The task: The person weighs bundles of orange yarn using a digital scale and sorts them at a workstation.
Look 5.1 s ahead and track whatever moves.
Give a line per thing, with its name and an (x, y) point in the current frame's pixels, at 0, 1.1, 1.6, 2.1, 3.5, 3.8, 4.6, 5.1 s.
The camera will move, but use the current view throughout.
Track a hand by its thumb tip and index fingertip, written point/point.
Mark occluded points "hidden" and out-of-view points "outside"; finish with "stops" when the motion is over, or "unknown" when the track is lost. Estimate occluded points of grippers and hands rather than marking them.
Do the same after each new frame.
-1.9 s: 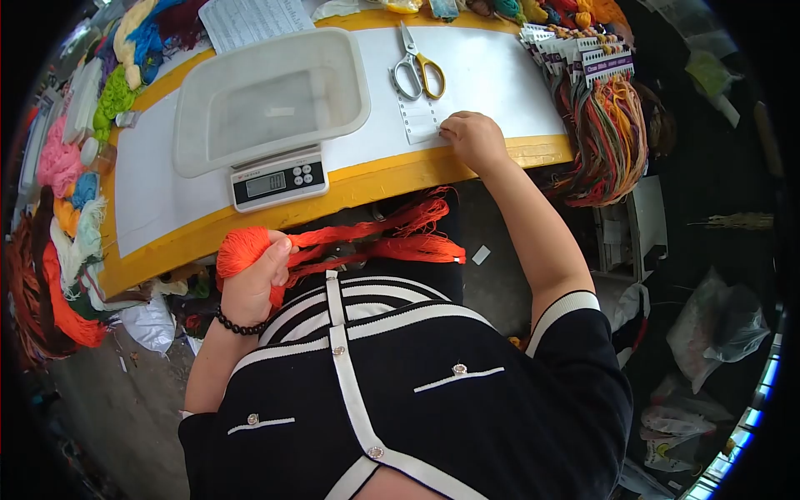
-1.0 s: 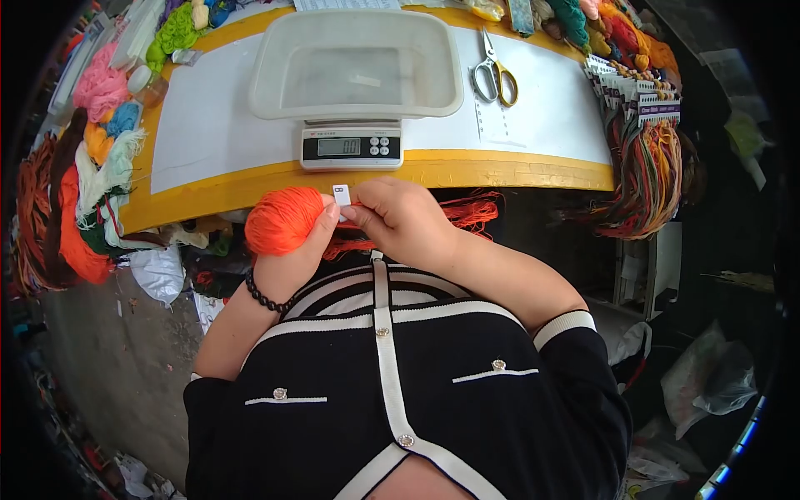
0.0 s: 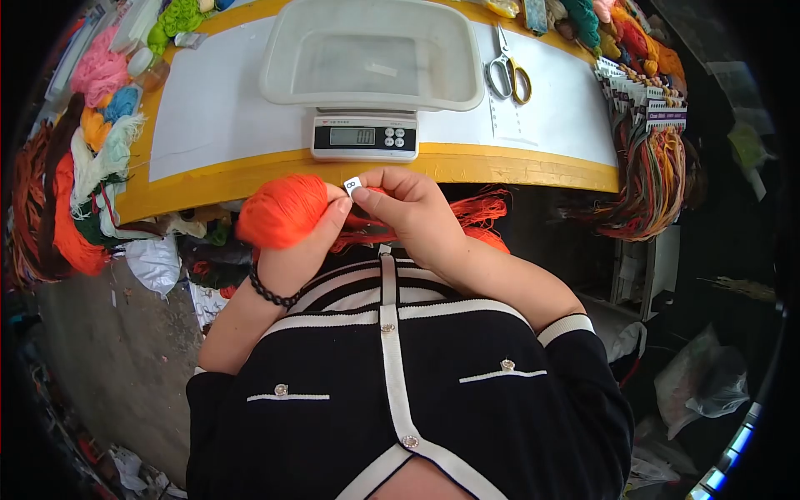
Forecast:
large orange yarn hank: (282, 210) (278, 209) (231, 225) (257, 245) (145, 290) (156, 288) (175, 275) (198, 261)
small orange yarn bundle: (362, 225) (404, 194) (473, 245) hidden (418, 253) stops
small orange yarn bundle: hidden hidden hidden hidden (520, 202) (574, 221) (478, 130) (354, 53)
small white number sticker: (352, 187) (339, 197) (501, 251) hidden hidden hidden hidden hidden
left hand: (348, 205)/(349, 203) (327, 209)/(330, 205) (215, 203)/(230, 180) (245, 224)/(277, 190) (85, 275)/(87, 282) (86, 300)/(89, 301) unknown
right hand: (358, 196)/(355, 195) (457, 173)/(449, 176) (585, 249)/(588, 249) (318, 228)/(314, 219) (639, 182)/(634, 185) (658, 204)/(654, 200) unknown

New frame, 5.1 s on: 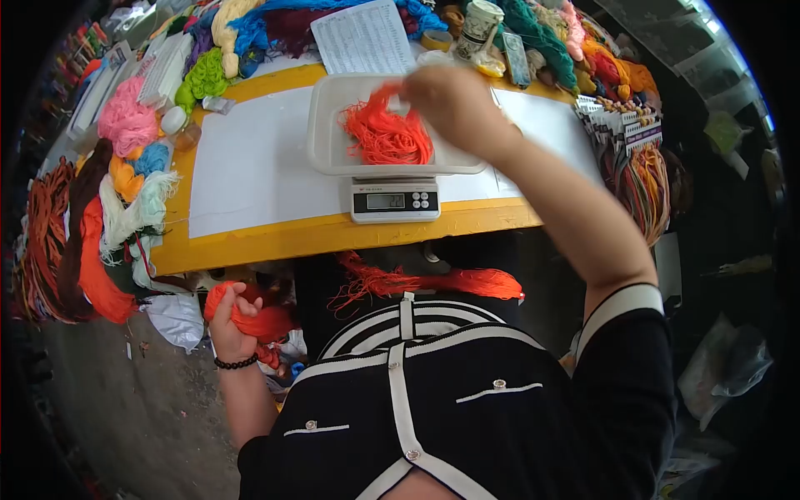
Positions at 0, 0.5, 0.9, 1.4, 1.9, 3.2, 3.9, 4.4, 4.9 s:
large orange yarn hank: (248, 312) (267, 280) (302, 273) (307, 275) (282, 286) hidden (299, 287) (325, 278) (316, 279)
left hand: (223, 289)/(235, 285) (285, 278)/(291, 259) (332, 272)/(333, 246) (337, 273)/(335, 245) (285, 270)/(300, 258) unknown
right hand: (408, 125)/(409, 115) (366, 252)/(366, 241) (333, 262)/(331, 269) (336, 264)/(335, 273) (353, 244)/(345, 246) unknown

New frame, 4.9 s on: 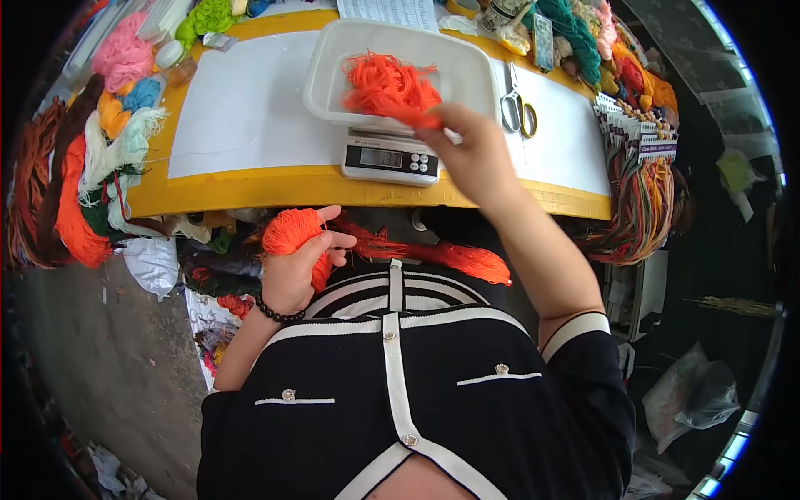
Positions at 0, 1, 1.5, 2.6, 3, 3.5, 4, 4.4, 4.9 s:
large orange yarn hank: (294, 234) (281, 256) (284, 250) (347, 238) (362, 227) (361, 218) (347, 206) (331, 220) (303, 230)
small orange yarn bundle: (392, 91) (366, 238) (366, 236) (374, 262) (405, 244) (409, 229) (391, 208) (386, 228) (378, 231)
small white number sticker: hidden hidden hidden hidden hidden (504, 160) (434, 198) (388, 202) (371, 200)
left hand: (326, 236)/(335, 212) (322, 236)/(340, 222) (318, 223)/(335, 214) (379, 234)/(388, 254) (398, 235)/(399, 241) (394, 218)/(396, 224) (385, 212)/(397, 214) (380, 218)/(383, 231) (362, 216)/(365, 221)
right hand: (435, 126)/(435, 116) (356, 236)/(345, 242) (357, 233)/(344, 236) (404, 265)/(408, 252) (481, 193)/(481, 185) (515, 161)/(511, 160) (450, 208)/(448, 196) (393, 224)/(391, 217) (383, 216)/(377, 205)

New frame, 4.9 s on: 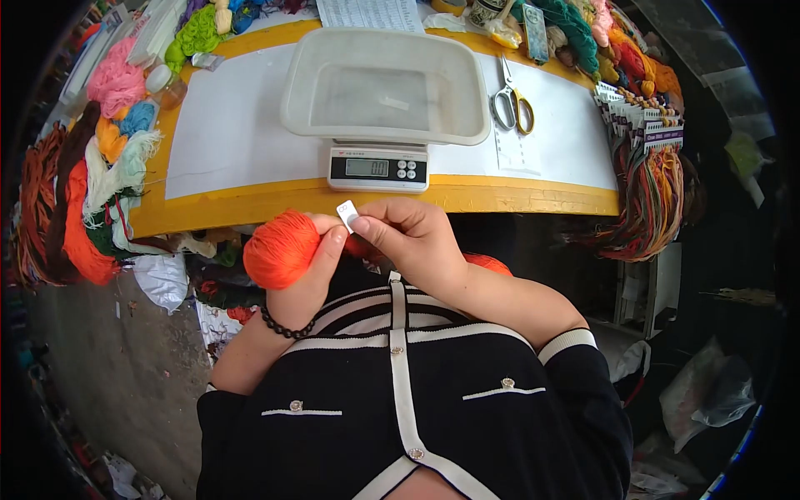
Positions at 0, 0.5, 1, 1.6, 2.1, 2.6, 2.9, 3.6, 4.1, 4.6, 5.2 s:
large orange yarn hank: (281, 249) (280, 248) (290, 237) (291, 235) (288, 228) (234, 249) (245, 261) (243, 241) (243, 244) (243, 247) (165, 294)
small orange yarn bundle: (359, 245) (373, 256) (353, 235) (357, 237) (445, 219) (482, 284) (464, 267) stops
small orange yarn bundle: hidden hidden hidden hidden hidden hidden hidden hidden hidden (297, 205) (468, 239)
small white number sticker: (348, 214) (347, 212) (353, 225) (355, 228) (344, 227) (503, 287) hidden hidden hidden hidden hidden
left hand: (339, 231)/(343, 235) (345, 233)/(346, 232) (342, 233)/(346, 242) (344, 229)/(348, 235) (324, 228)/(333, 232) (201, 218)/(222, 197) (205, 225)/(233, 200) (244, 227)/(264, 203) (250, 227)/(265, 212) (254, 232)/(265, 219) (102, 283)/(100, 278)
right hand: (359, 230)/(355, 218) (360, 218)/(353, 218) (364, 227)/(364, 221) (367, 232)/(368, 224) (519, 194)/(507, 184) (602, 281)/(605, 280) (460, 236)/(458, 227) (282, 219)/(271, 219) (284, 225)/(276, 223) (294, 214)/(285, 212) (560, 216)/(561, 229)

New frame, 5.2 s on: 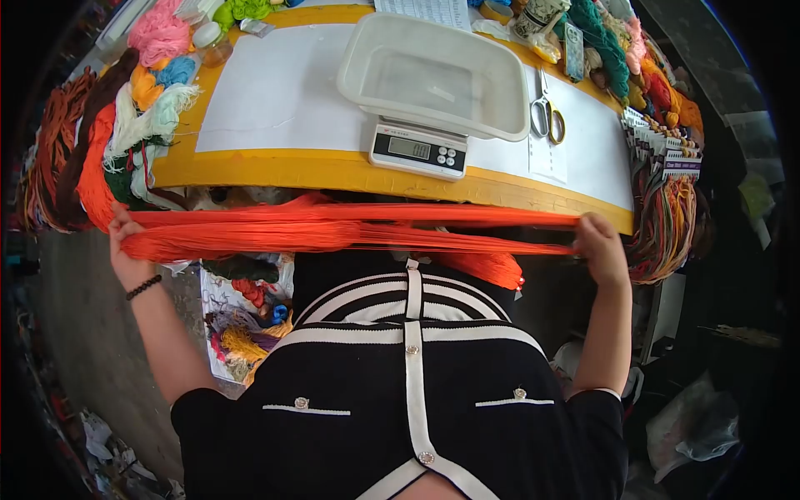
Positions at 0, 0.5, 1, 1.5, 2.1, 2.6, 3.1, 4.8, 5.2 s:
large orange yarn hank: (188, 237) (189, 258) (253, 241) (251, 228) (272, 202) (295, 192) (301, 193) (247, 259) (270, 250)
small orange yarn bundle: (500, 229) (570, 252) (525, 116) (441, 72) (428, 88) stops
left hand: (113, 227)/(112, 221) (116, 244)/(122, 227) (213, 201)/(226, 195) (230, 202)/(243, 199) (291, 198)/(303, 180) (325, 190)/(339, 169) (334, 195)/(346, 172) (210, 237)/(218, 230) (264, 229)/(275, 227)
right hand: (582, 222)/(582, 235) (645, 220)/(636, 226) unknown

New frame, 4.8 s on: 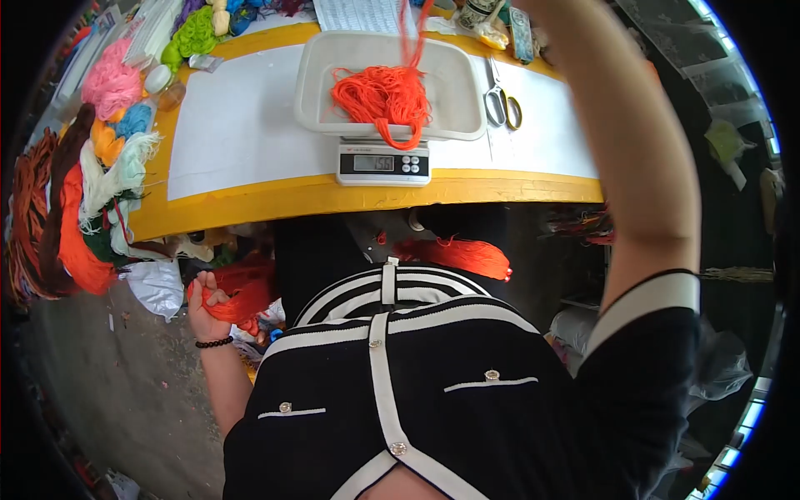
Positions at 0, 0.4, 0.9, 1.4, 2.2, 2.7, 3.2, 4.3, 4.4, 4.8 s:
large orange yarn hank: (238, 295) (258, 283) (292, 260) (290, 261) (286, 265) (286, 272) (289, 256) (163, 314) (178, 310) (308, 241)
small orange yarn bundle: (384, 99) (384, 99) (384, 99) (384, 99) (456, 103) (502, 236) (357, 209) (474, 193) (465, 194) (356, 256)
small white number sticker: hidden hidden (515, 151) (515, 153) outside (588, 110) (357, 177) (537, 116) (492, 124) (312, 205)
left hand: (198, 281)/(204, 272) (248, 264)/(258, 260) (314, 255)/(323, 257) (313, 256)/(321, 255) (307, 259)/(317, 256) (296, 251)/(321, 252) (321, 226)/(345, 207) (98, 330)/(90, 317) (115, 322)/(109, 303) (337, 228)/(355, 239)
right hand: outside (431, 141)/(429, 129) (522, 155)/(519, 149) (520, 155)/(520, 154) (640, 103)/(613, 47) (507, 210)/(530, 111) (366, 235)/(366, 176) (514, 154)/(533, 117) (478, 177)/(489, 128) (375, 267)/(334, 199)

